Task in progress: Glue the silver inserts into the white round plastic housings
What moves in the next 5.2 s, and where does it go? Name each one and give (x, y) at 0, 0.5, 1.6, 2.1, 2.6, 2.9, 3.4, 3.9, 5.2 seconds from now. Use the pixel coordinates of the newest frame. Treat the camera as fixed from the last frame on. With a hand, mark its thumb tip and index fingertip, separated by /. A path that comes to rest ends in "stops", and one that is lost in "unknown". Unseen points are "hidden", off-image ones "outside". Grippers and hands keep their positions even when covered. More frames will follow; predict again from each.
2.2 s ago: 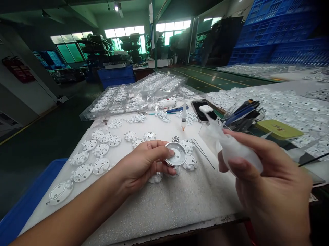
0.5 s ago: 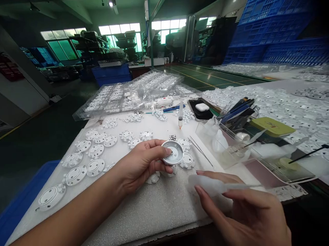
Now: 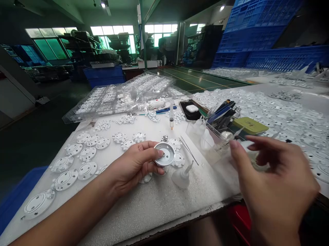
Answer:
white round plastic housing: (164, 154) (164, 155) (164, 156) (166, 152) (178, 145) (185, 149) (189, 142) (184, 150) (157, 153)
thin metal applicator rod: (230, 139) (210, 139) hidden hidden hidden hidden hidden hidden hidden
left hand: (165, 153)/(163, 151) (167, 154)/(166, 151) (166, 155)/(165, 153) (171, 149)/(164, 144) (165, 101)/(164, 112) (173, 114)/(171, 112) (172, 100)/(167, 103) (181, 144)/(182, 143) (159, 153)/(154, 150)
right hand: (227, 147)/(245, 141) (223, 136)/(213, 136) unknown

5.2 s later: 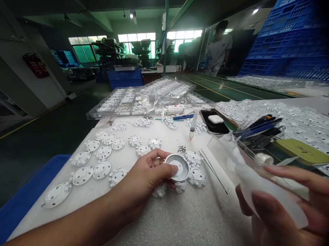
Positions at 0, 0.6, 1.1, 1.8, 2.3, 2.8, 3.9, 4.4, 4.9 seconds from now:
translucent glue squeeze bottle: hidden (250, 186) (261, 189) (217, 208) (206, 202) stops
thin metal applicator rod: hidden hidden hidden (266, 169) (276, 172) (236, 159) hidden (271, 175) hidden

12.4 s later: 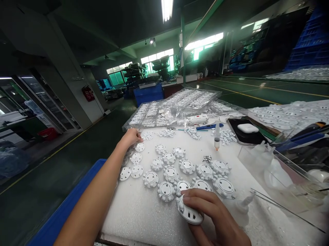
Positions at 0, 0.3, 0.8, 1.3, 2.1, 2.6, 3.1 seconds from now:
white round plastic housing: (190, 210) (196, 203) (198, 203) (198, 209) (198, 219) (208, 209) (211, 211)
small white plastic piece: hidden (154, 131) (193, 196) (193, 200) hidden hidden hidden
left hand: (145, 138)/(143, 137) (154, 134)/(155, 133) (190, 200)/(201, 198) (192, 205)/(199, 203) (199, 207)/(211, 215) (200, 231)/(230, 189) (215, 231)/(230, 201)
right hand: (192, 213)/(185, 203) (200, 203)/(195, 196) (199, 203)/(199, 192) (198, 206)/(198, 197) (199, 213)/(199, 209) (210, 213)/(219, 207) (215, 223)/(223, 216)

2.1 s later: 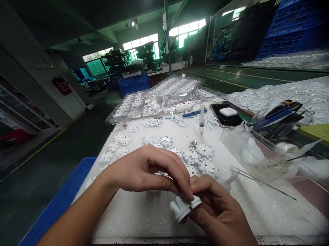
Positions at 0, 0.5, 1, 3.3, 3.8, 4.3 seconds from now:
white round plastic housing: (186, 207) (195, 195) (198, 196) (174, 166) (176, 169) (177, 170)
translucent glue squeeze bottle: (226, 186) (226, 186) (226, 186) (226, 186) (240, 193) (239, 202)
left hand: (185, 197)/(198, 204) (187, 220)/(217, 174) (202, 218)/(217, 186) (173, 161)/(174, 157) (175, 165)/(176, 162) (176, 165)/(177, 164)
right hand: (186, 200)/(186, 195) (197, 198)/(205, 191) (202, 205)/(210, 201) unknown

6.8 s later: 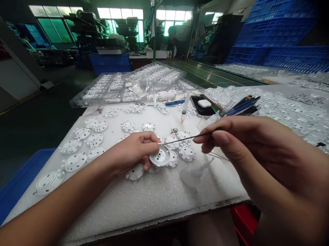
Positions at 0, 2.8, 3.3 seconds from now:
left hand: (160, 150)/(160, 149) (135, 107)/(133, 107) (148, 110)/(142, 109)

